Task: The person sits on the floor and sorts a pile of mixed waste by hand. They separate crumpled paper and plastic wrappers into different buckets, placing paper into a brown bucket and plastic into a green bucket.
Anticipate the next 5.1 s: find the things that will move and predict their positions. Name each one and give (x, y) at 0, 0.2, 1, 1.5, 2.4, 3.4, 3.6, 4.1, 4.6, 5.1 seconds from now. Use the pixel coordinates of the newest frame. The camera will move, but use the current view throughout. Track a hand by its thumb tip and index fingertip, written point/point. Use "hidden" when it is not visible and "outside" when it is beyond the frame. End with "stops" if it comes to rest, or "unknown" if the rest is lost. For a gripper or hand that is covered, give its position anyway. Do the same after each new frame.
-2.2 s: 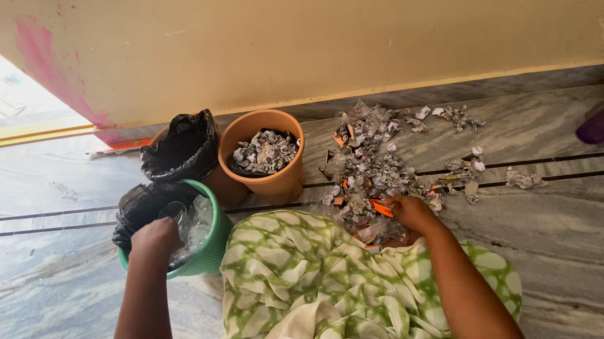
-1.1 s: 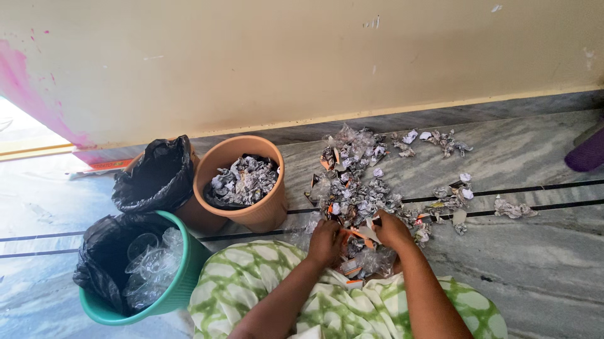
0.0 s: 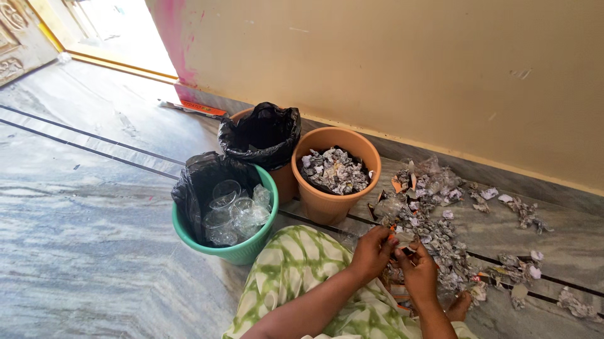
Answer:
brown bucket with black liner: (261, 144) (261, 144) (257, 143) (286, 150) (282, 157) stops
bunch of orange and grey cardboard scraps: (398, 239) (367, 207) (256, 146) (292, 164) stops
small grey and orange cardboard scraps: hidden hidden hidden hidden hidden (388, 242) (376, 223) (283, 158) stops
left hand: (395, 240)/(391, 237) (361, 203)/(364, 198) (276, 157)/(278, 152) (315, 164)/(317, 156) (326, 199)/(333, 179) (388, 239)/(386, 238) (373, 215)/(377, 213) (324, 176)/(327, 175) (371, 254)/(375, 247) (390, 246)/(387, 241)
right hand: (397, 251)/(401, 245) (367, 214)/(370, 205) (301, 193)/(311, 173) (373, 187)/(366, 174) (398, 276)/(406, 257) (396, 243)/(395, 240) (383, 219)/(384, 215) (351, 184)/(346, 180) (380, 260)/(380, 252) (395, 247)/(396, 244)

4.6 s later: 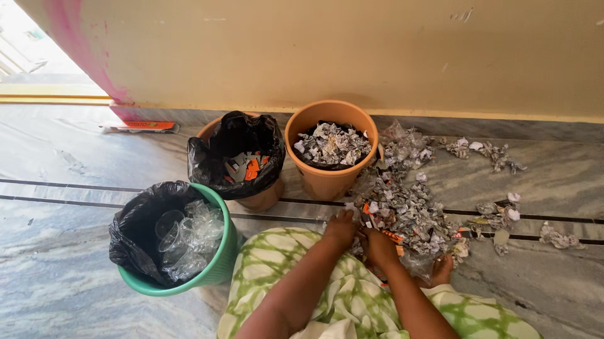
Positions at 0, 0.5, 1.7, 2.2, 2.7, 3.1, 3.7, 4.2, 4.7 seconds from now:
torn orange and grey cardboard pieces: (363, 226) (370, 225) (281, 165) (262, 164) (262, 164) (262, 164) (262, 164) hidden hidden
handful of orange cardboard scraps: hidden hidden hidden hidden (373, 224) (373, 222) (374, 213) (256, 157) (245, 171)
left hand: (354, 237)/(357, 229) (368, 229)/(365, 224) (261, 163)/(256, 149) (304, 169)/(304, 160) (357, 240)/(357, 232) (358, 227)/(355, 225) (374, 201)/(370, 202) (250, 148)/(242, 137) (323, 189)/(323, 190)
right hand: (364, 242)/(363, 234) (374, 229)/(374, 224) (300, 172)/(294, 161) (315, 181)/(312, 164) (374, 235)/(383, 223) (375, 229)/(379, 224) (374, 213)/(381, 202) (260, 153)/(253, 139) (342, 216)/(340, 207)

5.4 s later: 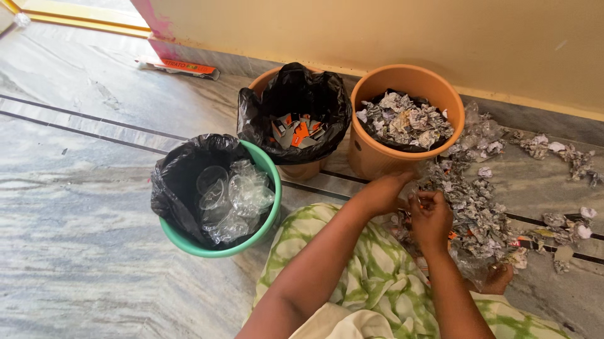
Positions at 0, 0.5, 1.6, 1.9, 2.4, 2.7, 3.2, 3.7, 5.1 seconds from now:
small clear plastic wrapper: (413, 194) (262, 201) (258, 197) (256, 196) (256, 196) (256, 196) hidden hidden hidden
crumpled clear plastic wrapper: hidden hidden hidden (421, 229) (420, 220) (428, 223) (300, 243) (253, 219) (254, 211)
left hand: (409, 208)/(418, 175) (263, 213)/(267, 200) (291, 202)/(280, 214) (403, 202)/(393, 185) (399, 214)/(394, 209) (413, 226)/(403, 223) (290, 249)/(294, 233) (262, 248)/(253, 228) (365, 239)/(364, 231)
right hand: (411, 195)/(419, 195) (290, 232)/(273, 200) (409, 225)/(406, 210) (413, 242)/(408, 238) (444, 229)/(439, 219) (433, 237)/(431, 210) (311, 245)/(301, 232) (266, 238)/(265, 232) (451, 246)/(456, 226)

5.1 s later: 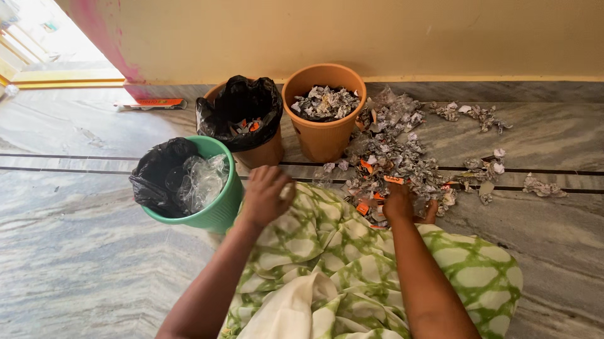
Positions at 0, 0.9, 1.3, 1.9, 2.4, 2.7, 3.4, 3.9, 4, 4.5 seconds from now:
clear plastic film piece: hidden (331, 188) (203, 184) (210, 188) (205, 180) (199, 180) (201, 186) stops
crinkled clear plastic wrapper: (410, 207) (410, 207) (410, 207) (410, 207) (410, 207) (412, 200) (404, 197) (388, 190) (386, 190) (355, 183)
left hand: (290, 185)/(287, 179) (329, 196)/(315, 173) (182, 196)/(173, 182) (220, 210)/(223, 205) (214, 204)/(194, 207) (206, 192)/(176, 201) (337, 198)/(332, 183) (328, 202)/(328, 187) (333, 201)/(332, 187) (310, 181)/(309, 170)
right hand: (391, 203)/(391, 185) (348, 187)/(350, 187) (223, 187)/(214, 174) (202, 205)/(218, 205) (299, 186)/(298, 172) (396, 212)/(396, 192) (396, 199)/(393, 187) (381, 195)/(379, 180) (382, 196)/(379, 179) (354, 191)/(356, 174)

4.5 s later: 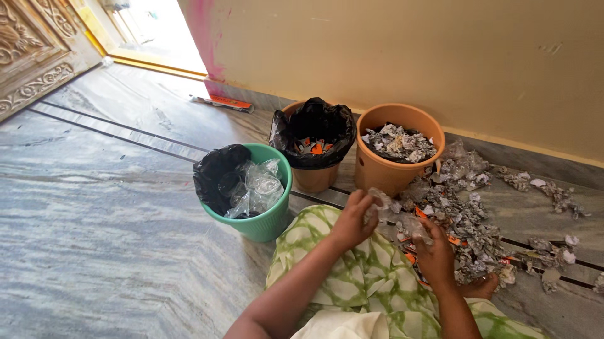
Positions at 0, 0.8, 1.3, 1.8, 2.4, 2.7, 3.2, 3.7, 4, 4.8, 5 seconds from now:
green plastic bucket: (247, 190) (247, 190) (247, 190) (247, 190) (247, 190) (247, 190) (247, 190) (247, 190) (243, 191) (261, 181) (261, 181)
black bin liner: (217, 175) (217, 175) (217, 175) (230, 157) (214, 174) (214, 174) (214, 174) (214, 174) (220, 181) (232, 161) (232, 161)
clear plastic scrap: (379, 203) (249, 190) (250, 178) (246, 194) (246, 194) (246, 194) hidden hidden hidden hidden hidden
crinkled clear plastic wrapper: (413, 229) (264, 182) (267, 170) (260, 183) (260, 183) (260, 183) (260, 183) hidden hidden hidden hidden
small wad of clear plastic: hidden hidden hidden hidden hidden (393, 234) (321, 169) (265, 186) (265, 195) (277, 184) (277, 184)
grey and orange cardboard piece: hidden hidden hidden hidden hidden hidden (411, 255) (415, 247) (418, 247) (381, 132) (329, 136)
left hand: (375, 215)/(377, 204) (238, 212)/(237, 211) (248, 184)/(248, 165) (235, 180)/(235, 175) (384, 252)/(382, 230) (389, 242)/(390, 224) (326, 175)/(312, 169) (263, 193)/(265, 173) (271, 196)/(272, 181) (276, 185)/(274, 154) (286, 184)/(279, 152)
right hand: (414, 237)/(420, 220) (245, 204)/(247, 198) (244, 193)/(248, 191) (401, 227)/(398, 221) (402, 256)/(396, 241) (400, 245)/(395, 235) (397, 268)/(393, 266) (405, 263)/(402, 259) (409, 262)/(408, 259) (388, 128)/(389, 122) (342, 128)/(345, 114)

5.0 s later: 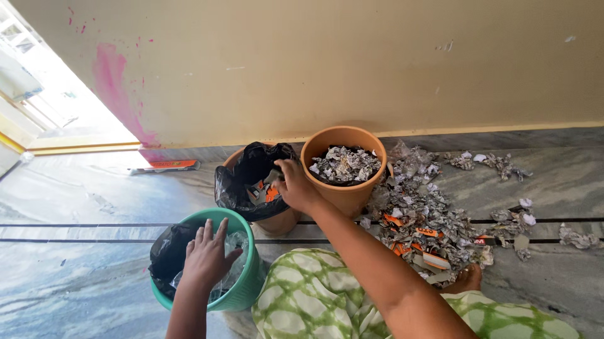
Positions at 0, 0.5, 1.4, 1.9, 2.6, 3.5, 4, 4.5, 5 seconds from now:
clear plastic bag piece: hidden hidden hidden hidden (375, 204) (182, 262) (199, 255) stops
white and orange cardboard strip: (435, 261) (435, 261) (435, 261) (435, 261) (422, 233) (386, 225) (301, 183) (274, 190) (274, 190)
left hand: (242, 252)/(223, 219) (230, 282)/(227, 249) (231, 273)/(223, 239) (284, 226)/(277, 213) (386, 213)/(383, 210) (175, 277)/(169, 266) (260, 244)/(247, 235) (368, 244)/(356, 229) (356, 251)/(364, 245)
right hand: (279, 176)/(277, 160) (406, 287)/(393, 278) (373, 272)/(363, 248) (442, 256)/(451, 236) (422, 256)/(414, 233) (396, 227)/(390, 223) (315, 189)/(308, 184) (394, 226)/(389, 220) (392, 275)/(384, 240)

